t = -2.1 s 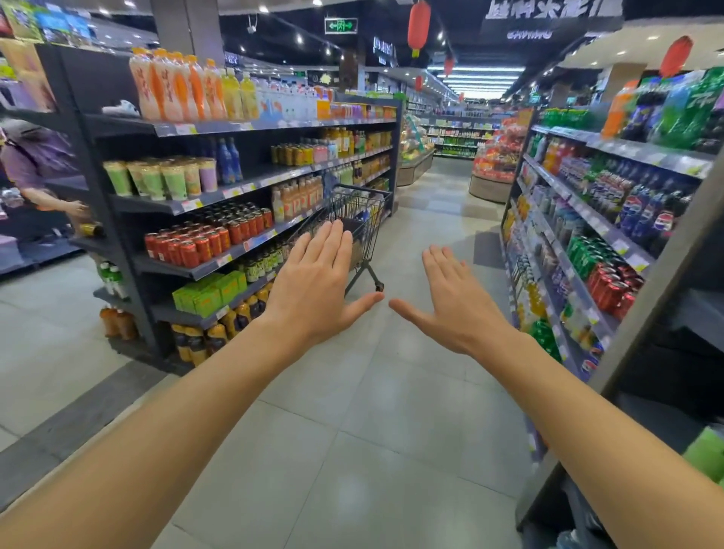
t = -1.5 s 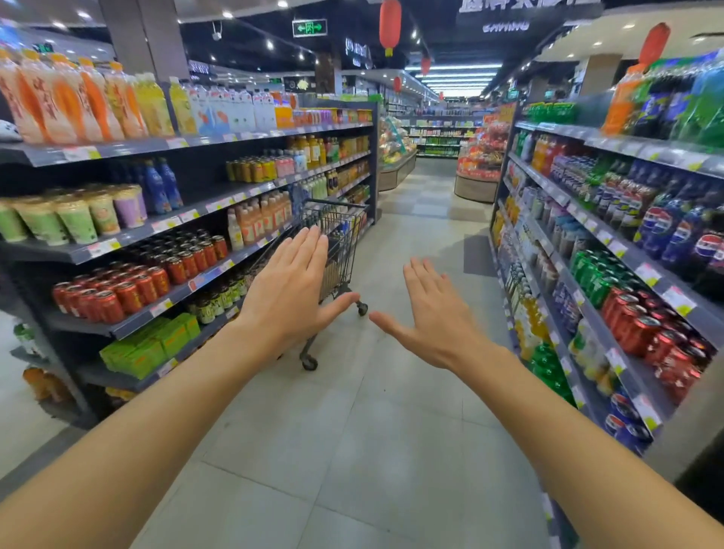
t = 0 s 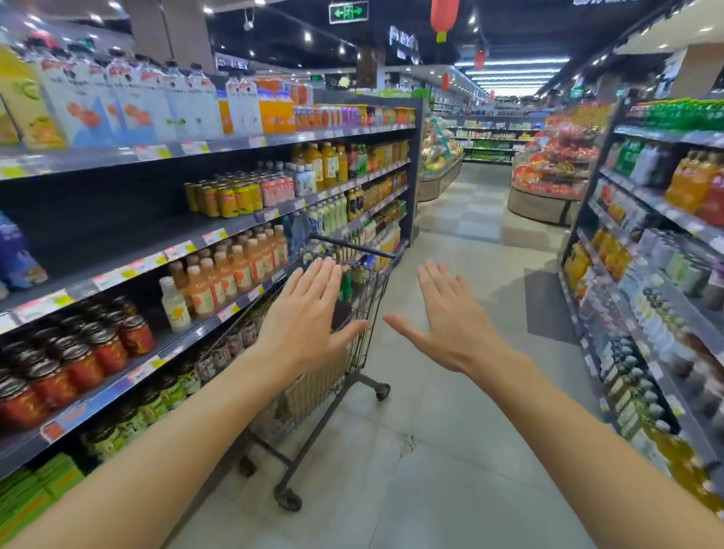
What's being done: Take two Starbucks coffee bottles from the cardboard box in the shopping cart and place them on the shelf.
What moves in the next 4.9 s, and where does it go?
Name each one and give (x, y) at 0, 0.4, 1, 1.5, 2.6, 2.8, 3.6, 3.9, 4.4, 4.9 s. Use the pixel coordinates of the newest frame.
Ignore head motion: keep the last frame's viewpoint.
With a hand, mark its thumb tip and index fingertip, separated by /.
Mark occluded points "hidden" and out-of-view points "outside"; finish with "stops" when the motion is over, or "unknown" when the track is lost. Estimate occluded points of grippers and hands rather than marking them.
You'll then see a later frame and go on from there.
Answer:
Starbucks coffee bottle with green cap: hidden hidden hidden hidden (253, 363) (254, 367) (258, 360) (248, 334) (206, 257) (169, 205)
Starbucks coffee bottle with green cap: hidden hidden hidden hidden (262, 358) (263, 361) (268, 353) (259, 331) (219, 249) (183, 199)
left hand: (370, 316)/(339, 257) (316, 281)/(291, 257) (268, 249)/(248, 237) (251, 282)/(229, 273) (250, 355)/(235, 364) (252, 355)/(239, 365) (266, 355)/(251, 360) (258, 330)/(239, 331) (219, 255)/(197, 252) (180, 200)/(160, 193)
right hand: (386, 312)/(419, 260) (327, 269)/(344, 239) (272, 247)/(284, 230) (251, 280)/(255, 274) (258, 357)/(261, 351) (256, 362)/(259, 353) (267, 360)/(265, 350) (258, 338)/(256, 326) (219, 260)/(220, 241) (179, 204)/(181, 186)

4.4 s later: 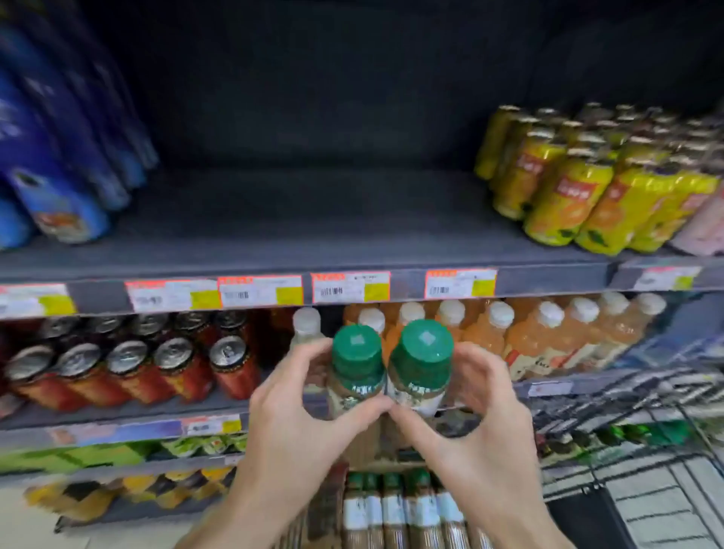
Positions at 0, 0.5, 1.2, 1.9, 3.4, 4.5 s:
Starbucks coffee bottle with green cap: (358, 387) (326, 144) (356, 151) (364, 165) (367, 164) (405, 136)
Starbucks coffee bottle with green cap: (419, 381) (407, 146) (408, 172) (411, 179) (451, 117) (456, 113)
left hand: (396, 411)/(350, 348) (384, 157)/(338, 98) (399, 144)/(357, 106) (387, 207)/(355, 165) (387, 205)/(354, 175) (422, 167)/(397, 143)
right hand: (389, 418)/(439, 360) (380, 170)/(439, 92) (392, 181)/(426, 128) (384, 225)/(418, 194) (429, 156)/(468, 146) (416, 229)/(439, 209)

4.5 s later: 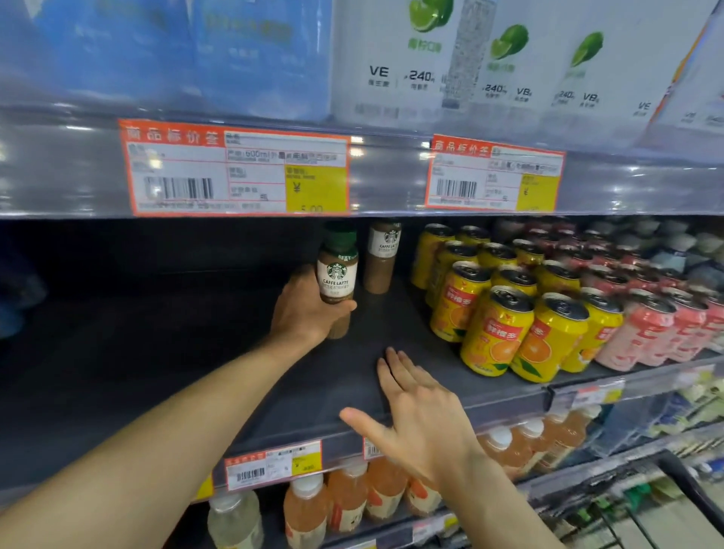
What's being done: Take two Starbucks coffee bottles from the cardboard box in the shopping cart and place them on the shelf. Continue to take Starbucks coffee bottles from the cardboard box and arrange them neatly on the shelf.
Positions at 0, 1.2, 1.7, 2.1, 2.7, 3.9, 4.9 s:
Starbucks coffee bottle with green cap: (336, 280) (352, 246) stops
left hand: (357, 304)/(330, 277) (381, 284)/(323, 246) (387, 434)/(370, 372) outside outside outside (324, 523)/(292, 431)
right hand: (347, 406)/(377, 349) (355, 401)/(383, 342) (366, 476)/(384, 394) outside outside outside (327, 525)/(404, 484)

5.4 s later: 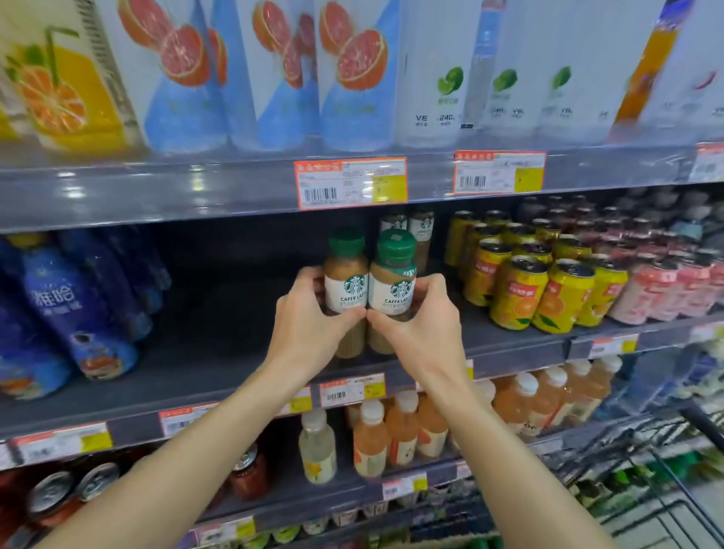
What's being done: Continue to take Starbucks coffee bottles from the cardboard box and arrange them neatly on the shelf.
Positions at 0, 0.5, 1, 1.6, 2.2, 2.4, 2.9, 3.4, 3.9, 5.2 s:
Starbucks coffee bottle with green cap: (346, 293) (344, 308) (343, 310) (343, 311) (342, 309) (342, 310) (342, 309) (342, 286) (335, 252) (335, 244)
Starbucks coffee bottle with green cap: (391, 291) (385, 305) (382, 301) (362, 247) (366, 241) stops
left hand: (365, 310)/(339, 272) (361, 322)/(334, 286) (362, 328)/(338, 298) (362, 330)/(337, 311) (362, 331)/(336, 310) (362, 330)/(335, 309) (360, 329)/(332, 309) (357, 304)/(331, 286) (350, 265)/(323, 247) (354, 306)/(336, 267)
right hand: (367, 311)/(403, 292) (364, 324)/(392, 300) (369, 333)/(394, 304) (350, 263)/(372, 259) (364, 259)/(377, 248) (363, 254)/(376, 245) (361, 272)/(384, 263) (360, 342)/(388, 311) (358, 353)/(387, 315) (359, 352)/(390, 316)

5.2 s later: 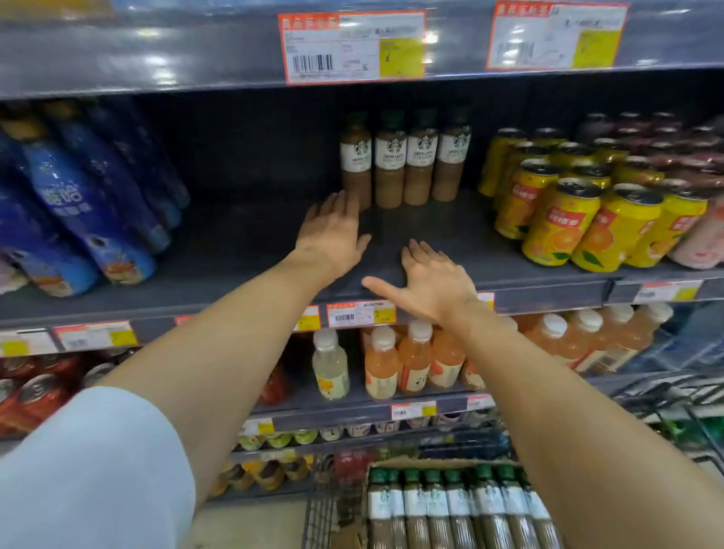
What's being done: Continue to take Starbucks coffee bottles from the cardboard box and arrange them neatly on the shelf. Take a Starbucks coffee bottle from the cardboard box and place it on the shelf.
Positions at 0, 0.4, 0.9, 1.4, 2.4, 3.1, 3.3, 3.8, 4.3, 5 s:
Starbucks coffee bottle with green cap: (491, 507) (491, 507) (491, 507) (491, 507) (474, 512) (453, 484) (434, 466) (388, 311) (383, 227) (383, 229)
Starbucks coffee bottle with green cap: (517, 507) (517, 507) (517, 507) (517, 507) (498, 512) (482, 479) (468, 455) (440, 296) (427, 222) (424, 223)
left hand: (368, 232)/(350, 189) (356, 287)/(330, 235) (415, 483)/(384, 419) (490, 528)/(462, 482) (492, 512)/(466, 504) (474, 500)/(438, 470) (460, 482)/(423, 443) (419, 332)/(378, 298) (412, 234)/(383, 208) (408, 231)/(378, 211)
right hand: (368, 279)/(407, 246) (351, 316)/(371, 267) (410, 508)/(430, 439) outside/(508, 513) (498, 519)/(503, 515) (476, 503)/(484, 480) (462, 483)/(469, 444) (427, 331)/(442, 288) (416, 241)/(431, 205) (414, 237)/(425, 201)

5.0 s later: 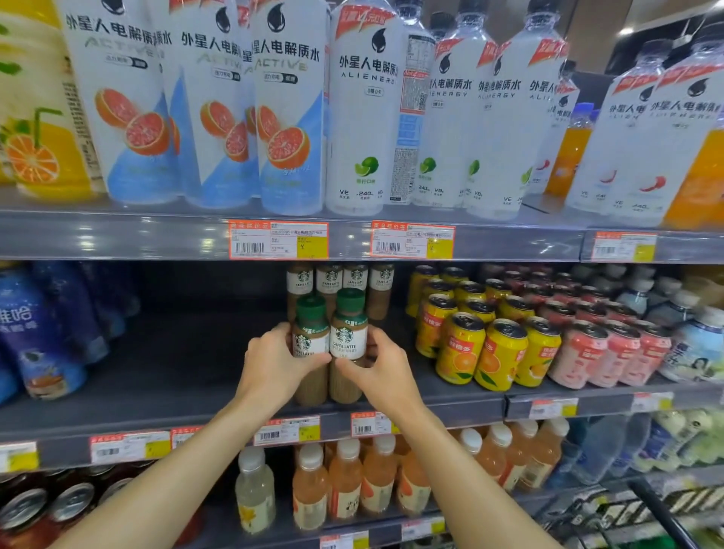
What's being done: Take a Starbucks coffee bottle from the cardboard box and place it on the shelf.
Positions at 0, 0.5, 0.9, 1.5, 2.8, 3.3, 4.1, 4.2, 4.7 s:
Starbucks coffee bottle with green cap: (311, 350) (309, 352) (311, 350) (310, 348) (309, 349) (309, 348) (342, 326) (348, 319) (359, 301)
Starbucks coffee bottle with green cap: (348, 344) (346, 353) (349, 351) (402, 324) (386, 293) stops
left hand: (331, 352)/(309, 333) (329, 362)/(309, 340) (328, 367)/(309, 344) (327, 369)/(306, 346) (325, 376)/(303, 347) (325, 376)/(304, 346) (354, 355)/(327, 331) (360, 347)/(335, 323) (372, 323)/(348, 303)
right hand: (337, 358)/(348, 328) (334, 373)/(353, 333) (332, 378)/(359, 359) (386, 352)/(411, 333) (374, 318)/(394, 302) (372, 328)/(395, 319) (355, 394)/(387, 367) (354, 392)/(388, 368) (355, 390)/(389, 381)

